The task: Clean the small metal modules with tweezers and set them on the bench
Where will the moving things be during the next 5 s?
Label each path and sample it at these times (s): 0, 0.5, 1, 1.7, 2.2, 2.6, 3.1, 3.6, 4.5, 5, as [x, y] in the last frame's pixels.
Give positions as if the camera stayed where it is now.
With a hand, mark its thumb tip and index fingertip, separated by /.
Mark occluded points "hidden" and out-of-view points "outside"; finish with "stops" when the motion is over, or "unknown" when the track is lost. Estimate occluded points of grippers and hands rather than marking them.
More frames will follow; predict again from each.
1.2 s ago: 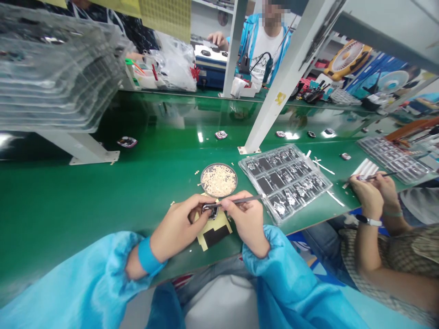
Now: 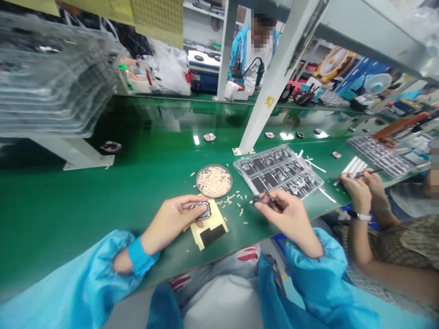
black tweezers: [272, 201] [226, 211] [225, 212] [229, 201] [228, 199] [226, 199] [223, 198] [221, 197] [219, 205] [224, 187]
dark-rimmed metal module: [201, 211] [197, 217] [200, 212] [204, 209] [204, 209] [206, 206] [212, 206] [211, 205] [204, 207] [196, 196]
small circuit board: [257, 198] [208, 213] [205, 213] [207, 210] [207, 210] [206, 208] hidden hidden hidden hidden
left hand: [210, 206]/[209, 200] [211, 210]/[211, 208] [200, 199]/[208, 199] [210, 218]/[211, 198] [209, 214]/[212, 198] [209, 214]/[209, 195] [210, 214]/[216, 198] [205, 211]/[207, 202] [202, 210]/[205, 210] [193, 197]/[195, 188]
right hand: [257, 204]/[263, 204] [214, 218]/[217, 204] [210, 217]/[226, 211] [210, 213]/[226, 206] [210, 212]/[224, 206] [206, 210]/[220, 203] [205, 210]/[209, 207] [203, 207]/[216, 209] [209, 209]/[207, 205] [211, 196]/[213, 196]

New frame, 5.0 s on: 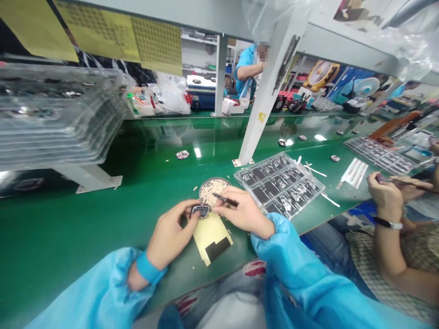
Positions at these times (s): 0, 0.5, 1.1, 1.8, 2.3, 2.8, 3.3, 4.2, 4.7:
black tweezers: [226, 200] [246, 203] [246, 211] [233, 222] [234, 223] [235, 227] [235, 231] [249, 230] [251, 221]
dark-rimmed metal module: [200, 211] [176, 192] [150, 170] stops
pink-rimmed metal module: [182, 154] [182, 154] [193, 186] [205, 235] [204, 236] [203, 236] [203, 235] [209, 226] [210, 224]
right hand: [214, 209]/[216, 209] [237, 201]/[230, 204] [235, 216]/[235, 215] [220, 237]/[220, 234] [220, 231]/[219, 227] [220, 234]/[218, 231] [220, 240]/[217, 237] [230, 230]/[231, 227] [236, 223]/[239, 222]

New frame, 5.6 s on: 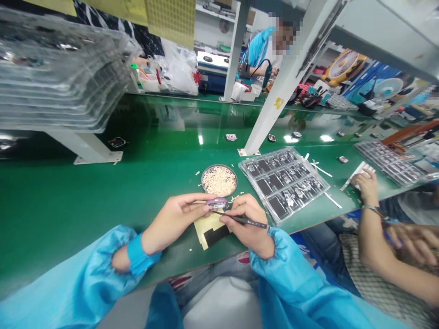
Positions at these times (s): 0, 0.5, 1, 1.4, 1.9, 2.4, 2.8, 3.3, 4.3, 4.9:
black tweezers: [241, 219] [302, 196] [297, 174] [292, 188] [234, 210] [233, 204] [234, 202] [233, 200] [228, 199] [238, 198]
pink-rimmed metal module: [216, 204] [222, 195] [225, 208] [229, 219] [221, 211] [220, 206] [220, 207] [220, 204] [220, 207] [216, 212]
small circuit board: hidden hidden [286, 176] [278, 184] [211, 215] [213, 210] [214, 210] [212, 208] hidden hidden
left hand: [214, 206]/[218, 196] [204, 196]/[203, 185] unknown
right hand: [223, 218]/[226, 215] [298, 190]/[281, 197] [286, 178]/[292, 180] [278, 185]/[281, 186] [218, 216]/[219, 220] [218, 210]/[223, 222] [218, 209]/[225, 220] [214, 211]/[223, 204] [210, 210]/[215, 209] [223, 203]/[226, 206]

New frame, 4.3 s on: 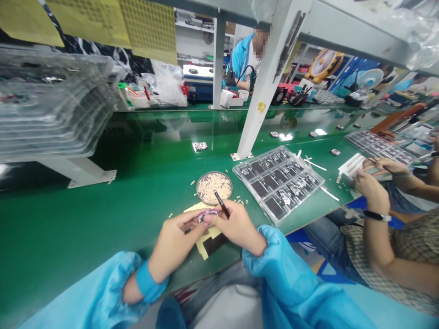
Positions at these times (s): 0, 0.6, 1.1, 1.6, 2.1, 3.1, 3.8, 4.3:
black tweezers: [222, 206] [231, 204] [219, 215] [224, 182] [249, 194] [241, 209] [243, 215] [244, 212]
pink-rimmed metal module: [208, 217] [202, 222] [197, 220] [181, 182] [156, 158] stops
pink-rimmed metal module: [200, 146] [200, 146] [200, 146] [200, 146] [191, 146] [209, 222] stops
left hand: [210, 221]/[212, 210] [209, 221]/[213, 211] [204, 220]/[207, 219] [181, 183]/[180, 174] [199, 148]/[181, 146] [217, 220]/[216, 215] stops
right hand: [205, 219]/[211, 217] [217, 211]/[220, 213] [209, 220]/[209, 216] [222, 186]/[221, 189] [242, 200]/[237, 205] [230, 222]/[231, 220] [227, 222]/[228, 217] [228, 221]/[229, 216]

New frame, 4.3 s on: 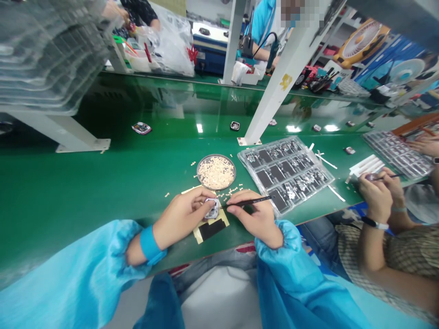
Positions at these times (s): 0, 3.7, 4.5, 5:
black tweezers: [247, 202] [250, 190] [227, 195] [230, 192]
pink-rimmed metal module: [212, 208] [211, 199] stops
small circuit board: hidden [231, 186] [210, 200] [212, 198]
left hand: [215, 203]/[215, 200] [204, 193]/[209, 189] [206, 194]/[212, 190] [213, 204]/[215, 188]
right hand: [228, 209]/[229, 204] [235, 188]/[232, 194] [216, 201]/[223, 212] [219, 198]/[225, 209]

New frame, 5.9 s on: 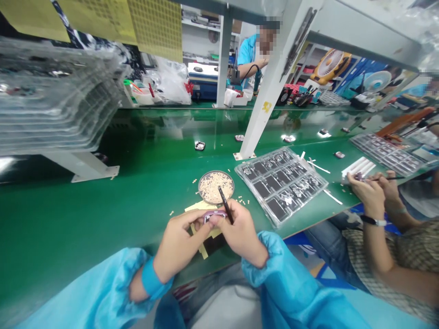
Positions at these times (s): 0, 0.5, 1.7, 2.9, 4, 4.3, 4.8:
black tweezers: [226, 205] [224, 212] [248, 197] [230, 216] [231, 221] stops
pink-rimmed metal module: [215, 217] [208, 216] [146, 156] stops
dark-rimmed metal module: [200, 146] [200, 146] hidden [193, 226] stops
right hand: [211, 217]/[217, 217] [215, 218]/[215, 214] [237, 201]/[236, 205] [220, 223]/[220, 223] [216, 225]/[213, 223] [216, 225]/[213, 223] [220, 227]/[218, 222]

